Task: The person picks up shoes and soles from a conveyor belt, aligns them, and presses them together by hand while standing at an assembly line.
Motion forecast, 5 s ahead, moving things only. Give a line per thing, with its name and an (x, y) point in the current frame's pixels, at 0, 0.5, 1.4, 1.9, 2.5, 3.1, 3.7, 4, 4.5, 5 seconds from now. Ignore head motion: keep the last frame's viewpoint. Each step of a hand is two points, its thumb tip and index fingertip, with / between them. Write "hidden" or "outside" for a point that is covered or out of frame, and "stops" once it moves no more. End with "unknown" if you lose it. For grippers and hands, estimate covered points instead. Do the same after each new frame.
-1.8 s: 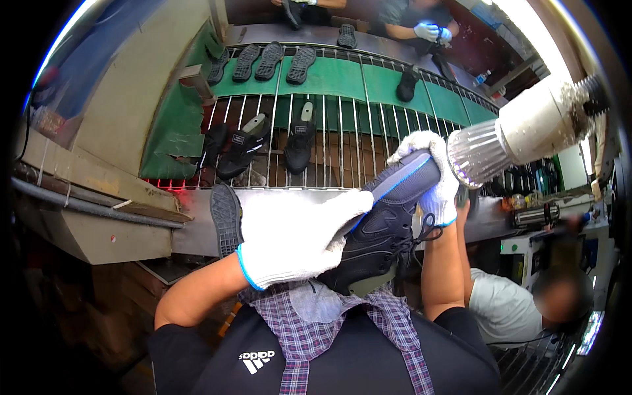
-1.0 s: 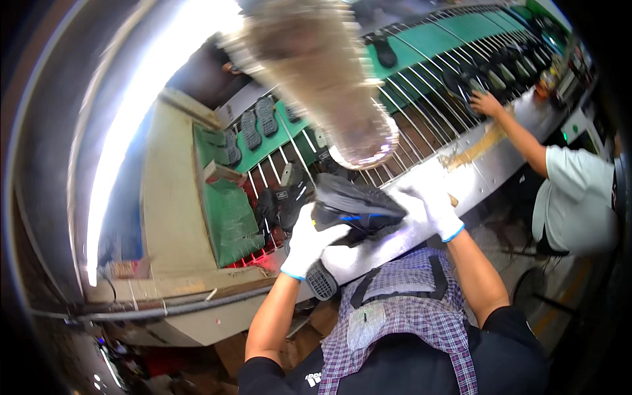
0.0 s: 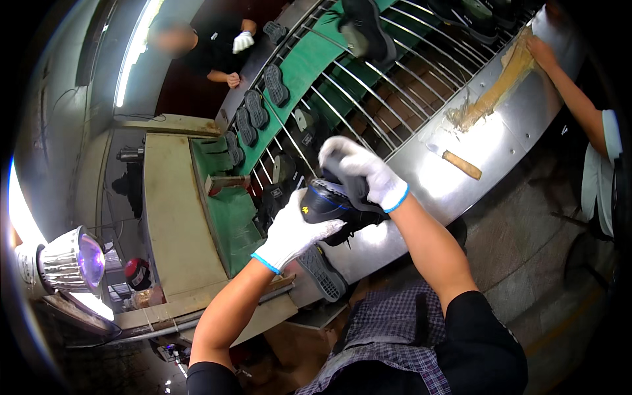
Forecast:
black sneaker with grey sole: (341, 202) (339, 196) (381, 207) (372, 261) (348, 280) (328, 276) (353, 245) (347, 180) (295, 124) (295, 124)
black sneaker upper on a last: (310, 135) (310, 135) (310, 135) (310, 135) (310, 135) (310, 135) (310, 135) (310, 135) (310, 135) (339, 132)
left hand: (340, 226)/(310, 193) (339, 211)/(310, 183) (402, 233)/(367, 189) (429, 277)/(403, 246) (391, 296)/(381, 274) (385, 289)/(370, 256) (397, 257)/(366, 212) (374, 272)/(340, 265) (441, 315)/(443, 314) (349, 328)/(349, 327)
right hand: (342, 164)/(323, 153) (331, 165)/(315, 157) (403, 170)/(400, 158) (418, 225)/(430, 207) (406, 251)/(425, 268) (395, 261)/(419, 237) (398, 179)/(403, 195) (369, 109)/(370, 124) (366, 103)/(372, 102) (339, 113)/(354, 101)

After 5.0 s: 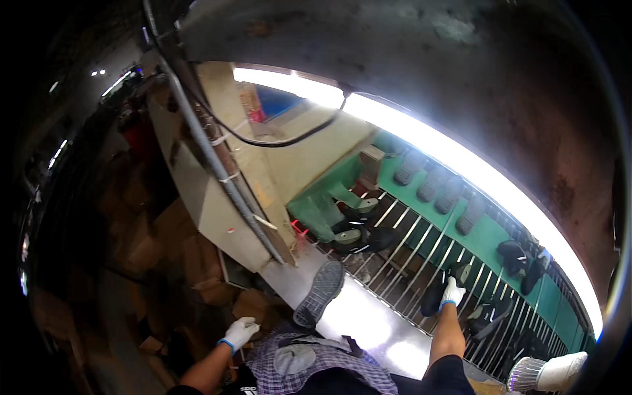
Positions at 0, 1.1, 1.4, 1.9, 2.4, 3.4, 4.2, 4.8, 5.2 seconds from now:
black sneaker upper on a last: (441, 289) (382, 328) (381, 325) (391, 351) (435, 354) (411, 393) (368, 389) stops
grey rubber sole: (319, 293) (319, 293) (319, 293) (319, 293) (319, 293) (388, 342) (379, 362) (373, 358) (381, 359)
left hand: (258, 328)/(253, 321) (356, 335)/(352, 316) (405, 307)/(394, 280) (418, 331)/(412, 310) (441, 321)/(435, 292) (404, 321)/(407, 305) (371, 380)/(394, 356) (365, 383)/(390, 356) (366, 383)/(390, 356)
right hand: (451, 280)/(457, 286) (371, 374)/(375, 367) (369, 394)/(375, 390) (389, 392)/(395, 387) (433, 344)/(424, 343) (435, 394)/(417, 378) (392, 387)/(373, 376) stops

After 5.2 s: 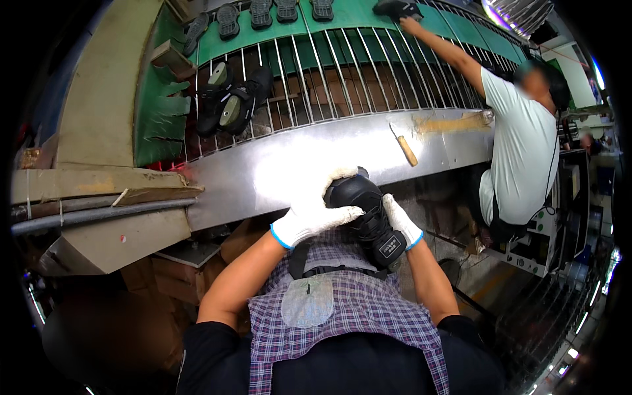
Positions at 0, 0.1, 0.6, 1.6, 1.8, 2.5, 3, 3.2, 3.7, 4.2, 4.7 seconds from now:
black sneaker upper on a last: (367, 217) (367, 209) (331, 194) (422, 131) (416, 133) (422, 135) (420, 141) (420, 141) (378, 131) (306, 180) (324, 185)
grey rubber sole: (348, 179) (344, 166) (303, 115) (390, 64) (389, 62) (403, 71) (386, 99) (387, 101) (334, 82) (323, 124) (362, 139)
left hand: (359, 215)/(350, 168) (358, 208)/(349, 155) (321, 173)/(284, 89) (435, 108)/(387, 38) (428, 110)/(377, 41) (416, 116)/(366, 51) (386, 115)/(393, 64) (386, 126)/(393, 68) (359, 110)/(320, 64) (257, 103)/(277, 90) (296, 72)/(314, 76)
right hand: (385, 190)/(358, 197) (386, 183)/(358, 185) (364, 166)/(337, 163) (434, 109)/(407, 42) (429, 106)/(396, 50) (431, 85)/(410, 30) (448, 82)/(412, 42) (444, 82)/(411, 50) (389, 70)/(362, 74) (325, 170)/(335, 109) (350, 105)/(342, 103)

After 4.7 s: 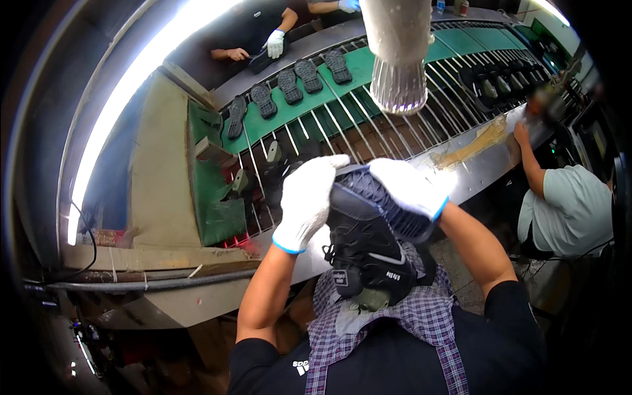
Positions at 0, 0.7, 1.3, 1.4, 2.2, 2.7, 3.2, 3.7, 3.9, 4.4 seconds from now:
black sneaker upper on a last: (367, 245) (357, 203) (366, 192) (367, 196) (413, 199) (395, 201) (404, 198) (410, 202) (418, 198) (349, 212)
grey rubber sole: (387, 204) (388, 178) (341, 133) (339, 139) (390, 182) (365, 181) (378, 186) (389, 184) (397, 175) (364, 205)
left hand: (326, 166)/(340, 163) (315, 128)/(316, 107) (324, 155)/(344, 142) (325, 158)/(345, 144) (369, 232)/(364, 193) (358, 179)/(370, 147) (369, 215)/(374, 170) (379, 233)/(383, 197) (351, 229)/(340, 194) (353, 230)/(336, 189)
right hand: (376, 175)/(370, 173) (348, 146)/(338, 128) (348, 180)/(318, 105) (350, 180)/(325, 117) (443, 114)/(425, 103) (420, 107)/(399, 116) (428, 109)/(408, 110) (451, 106)/(423, 113) (483, 102)/(445, 107) (381, 196)/(367, 197)

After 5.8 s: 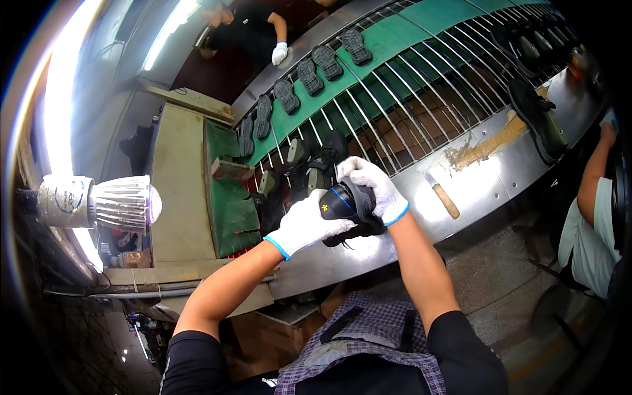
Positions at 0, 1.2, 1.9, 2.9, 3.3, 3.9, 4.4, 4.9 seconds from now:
black sneaker upper on a last: (346, 205) (375, 196) (401, 235) (400, 256) (400, 229) (489, 59) stops
grey rubber sole: (363, 200) (394, 185) (413, 219) (420, 248) (423, 222) (481, 70) stops
left hand: (350, 228)/(325, 198) (358, 233)/(337, 201) (380, 283)/(361, 243) (367, 305)/(377, 291) (341, 290)/(337, 271) (334, 286)/(326, 281) (334, 274)/(328, 275) (378, 294)/(375, 293)
right hand: (345, 179)/(342, 177) (374, 179)/(366, 168) (396, 233)/(398, 219) (392, 265)/(390, 268) (375, 245)/(381, 231) (400, 221)/(402, 216) (427, 219)/(433, 218) (425, 223)/(429, 221)

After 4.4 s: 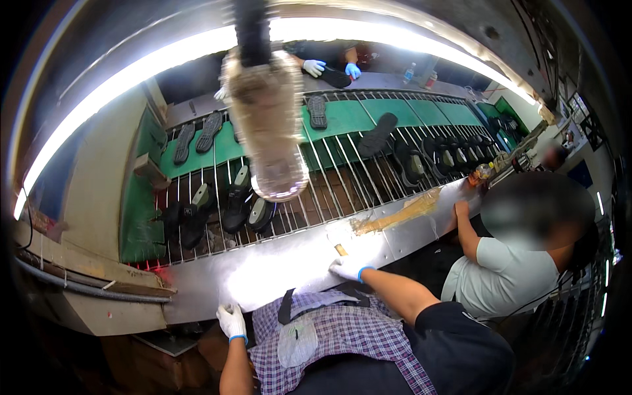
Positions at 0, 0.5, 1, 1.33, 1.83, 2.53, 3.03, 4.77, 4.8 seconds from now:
left hand: (236, 306)/(228, 306) (272, 331)/(267, 331) (259, 356)/(257, 356) (247, 369)/(245, 368) (260, 359)/(262, 360) (279, 326)/(282, 329) (292, 326)/(294, 327) (218, 350)/(218, 351) (213, 343)/(213, 343)
right hand: (329, 267)/(332, 268) (327, 270)/(328, 270) (327, 271)/(330, 272) (291, 310)/(296, 309) (289, 308)/(292, 304) (287, 275)/(289, 280) (293, 265)/(296, 261) (320, 313)/(324, 315) (323, 317)/(328, 317)

